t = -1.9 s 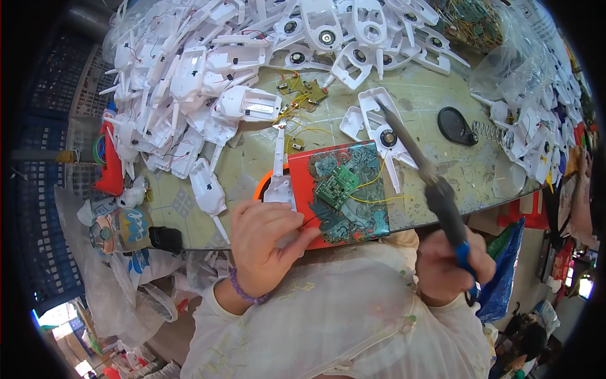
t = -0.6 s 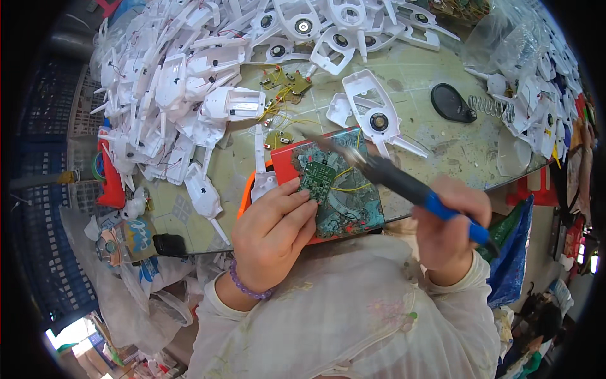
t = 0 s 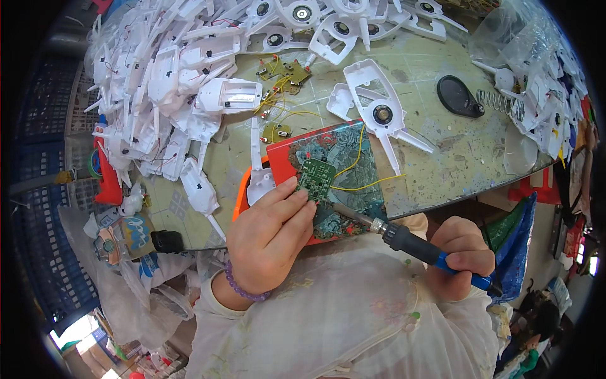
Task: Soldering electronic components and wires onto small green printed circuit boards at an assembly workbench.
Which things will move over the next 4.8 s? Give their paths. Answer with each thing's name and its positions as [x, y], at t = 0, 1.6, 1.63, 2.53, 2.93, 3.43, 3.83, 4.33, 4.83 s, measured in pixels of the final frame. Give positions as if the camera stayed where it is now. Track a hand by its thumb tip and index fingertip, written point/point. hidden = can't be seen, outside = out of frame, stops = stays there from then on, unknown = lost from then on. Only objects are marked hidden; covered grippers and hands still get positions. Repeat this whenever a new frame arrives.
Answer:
blue and black soldering iron: [412, 244] [556, 188] [563, 195] [516, 111] stops
green circuit board with yellow wires: [316, 178] [300, 181] [303, 179] [317, 171] [309, 162] [261, 170] [283, 171] [283, 179] [272, 185]
white plastic shell with speaker: [381, 112] [381, 112] [381, 112] [379, 110] [407, 80] [340, 176] [301, 193] stops
left hand: [303, 220]/[310, 203] [299, 222]/[307, 206] [297, 221]/[305, 205] [311, 212]/[307, 191] [309, 189]/[285, 142] [260, 203]/[232, 155] [277, 197]/[248, 150] [280, 208]/[252, 159] [273, 203]/[242, 162]
right hand: [460, 285]/[453, 258] [568, 234]/[567, 227] [575, 232]/[572, 224] [391, 157]/[403, 150] [446, 127]/[443, 117] [360, 107]/[355, 104] [316, 272]/[283, 274] [304, 261]/[270, 265] [264, 224]/[248, 213]

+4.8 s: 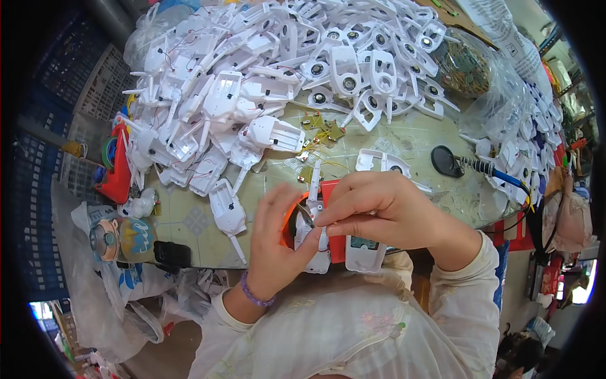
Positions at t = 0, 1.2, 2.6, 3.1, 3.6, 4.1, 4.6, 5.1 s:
blue and black soldering iron: [488, 169] [488, 169] [511, 236] [426, 267] [422, 265] [422, 265] [413, 272] [431, 263]
white plastic shell with speaker: [365, 248] [365, 248] [365, 248] [373, 207] [371, 208] [370, 209] stops
left hand: [315, 227]/[298, 190] [319, 230]/[329, 220] [347, 230]/[350, 223] [351, 225]/[351, 222] stops
right hand: [331, 232]/[319, 223] [366, 270]/[388, 231] [532, 263]/[531, 260] [446, 307]/[448, 286] [440, 302]/[443, 285] [431, 303]/[441, 286] [415, 310]/[426, 299] [434, 310]/[449, 292]

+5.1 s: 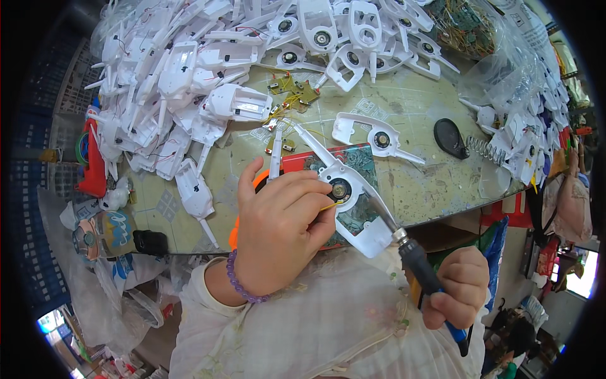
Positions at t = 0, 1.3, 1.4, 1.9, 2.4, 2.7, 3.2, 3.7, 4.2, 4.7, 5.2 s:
blue and black soldering iron: [419, 263] [418, 264] [418, 264] [417, 265] [417, 265] [414, 264] [408, 267] [411, 265] [537, 206] [503, 162] [499, 160]
white plastic shell with speaker: [341, 192] [339, 194] [340, 193] [341, 194] [343, 196] [342, 196] [341, 194] [340, 194] [346, 193] [346, 193] [325, 199]
left hand: [326, 210]/[322, 207] [322, 224]/[322, 224] [320, 222]/[324, 220] [319, 220]/[323, 220] [320, 223]/[322, 224] [320, 223]/[322, 224] [325, 215]/[325, 213] [326, 212]/[324, 211] [313, 211]/[310, 194] [235, 197]/[230, 186] [279, 199]/[277, 167]

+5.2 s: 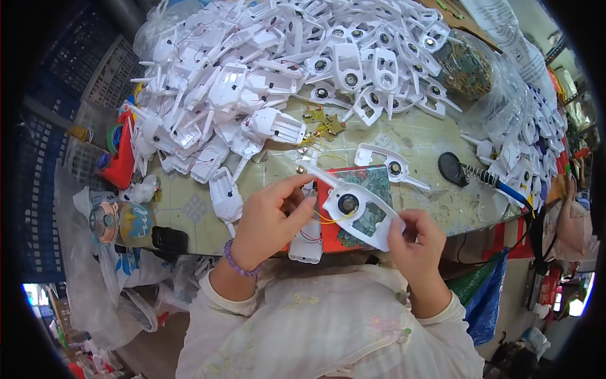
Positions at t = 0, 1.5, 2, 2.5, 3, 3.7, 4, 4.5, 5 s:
white plastic shell with speaker: [350, 206] [307, 212] [294, 213] [183, 288] hidden hidden hidden hidden hidden
white plastic battery shell: [307, 232] [308, 233] [305, 232] [200, 295] hidden hidden hidden hidden hidden
white plastic battery shell: [225, 198] [225, 198] [225, 198] [225, 198] [225, 198] [243, 264] [253, 269] [308, 239] [324, 245]
left hand: [309, 208]/[309, 182] [317, 172]/[326, 177] [292, 174]/[292, 179] [189, 256]/[195, 257] [228, 280]/[225, 276] [214, 273]/[237, 234] [223, 232]/[259, 228] [308, 238]/[303, 207] [312, 139]/[312, 121]
right hand: [388, 225]/[397, 214] [301, 272]/[291, 269] [328, 258]/[332, 213] [349, 243]/[349, 201] [347, 248]/[353, 205] [315, 261]/[307, 239] [315, 266]/[295, 247] [332, 239]/[323, 222] [392, 188]/[394, 178]

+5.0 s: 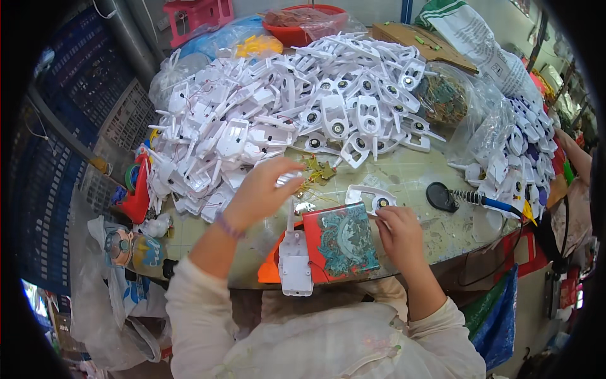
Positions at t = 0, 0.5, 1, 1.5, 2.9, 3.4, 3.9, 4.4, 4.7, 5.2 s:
white plastic shell with speaker: [337, 125] [332, 127] [345, 177] [363, 207] [354, 222] [348, 224] stops
green circuit board with yellow wires: hidden hidden [344, 160] [362, 188] [328, 235] [326, 248] [337, 252] [334, 252] stops
left hand: [301, 184]/[301, 168] [326, 114]/[313, 98] [335, 191]/[336, 179] [341, 257]/[350, 250] [305, 272]/[308, 263] [312, 266]/[310, 259] [310, 266]/[310, 256] [314, 269]/[310, 261] [319, 276]/[316, 265] [314, 271]/[314, 265]
right hand: [379, 222]/[379, 212] [382, 213]/[381, 208] [378, 213]/[384, 195] [373, 194]/[368, 181] [343, 229]/[335, 216] [350, 260]/[332, 258] [338, 266]/[352, 239] [358, 256]/[363, 240] [336, 274]/[335, 263] [333, 271]/[334, 263]

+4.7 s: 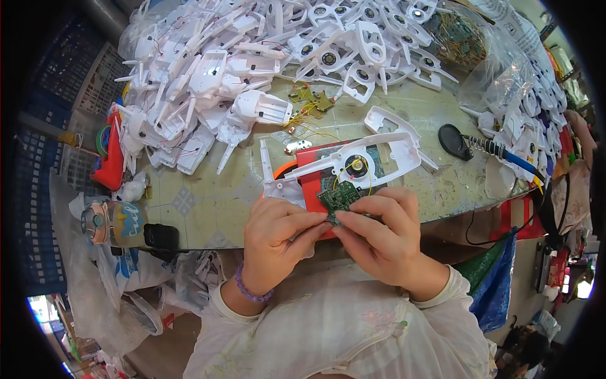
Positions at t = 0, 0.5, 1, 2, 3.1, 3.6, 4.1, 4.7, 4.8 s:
blue and black soldering iron: [500, 153] [500, 153] [500, 153] [500, 152] [415, 253] [414, 254] [411, 256] [405, 267] [411, 265]
white plastic shell with speaker: [358, 165] [358, 165] [338, 147] [326, 153] stops
right hand: [343, 228]/[343, 214] [340, 224]/[342, 214] [345, 199]/[340, 182] [523, 163]/[529, 162] [456, 276]/[442, 259] [455, 276]/[440, 260] [447, 281]/[439, 263] [432, 295]/[427, 283] [437, 296]/[433, 282]

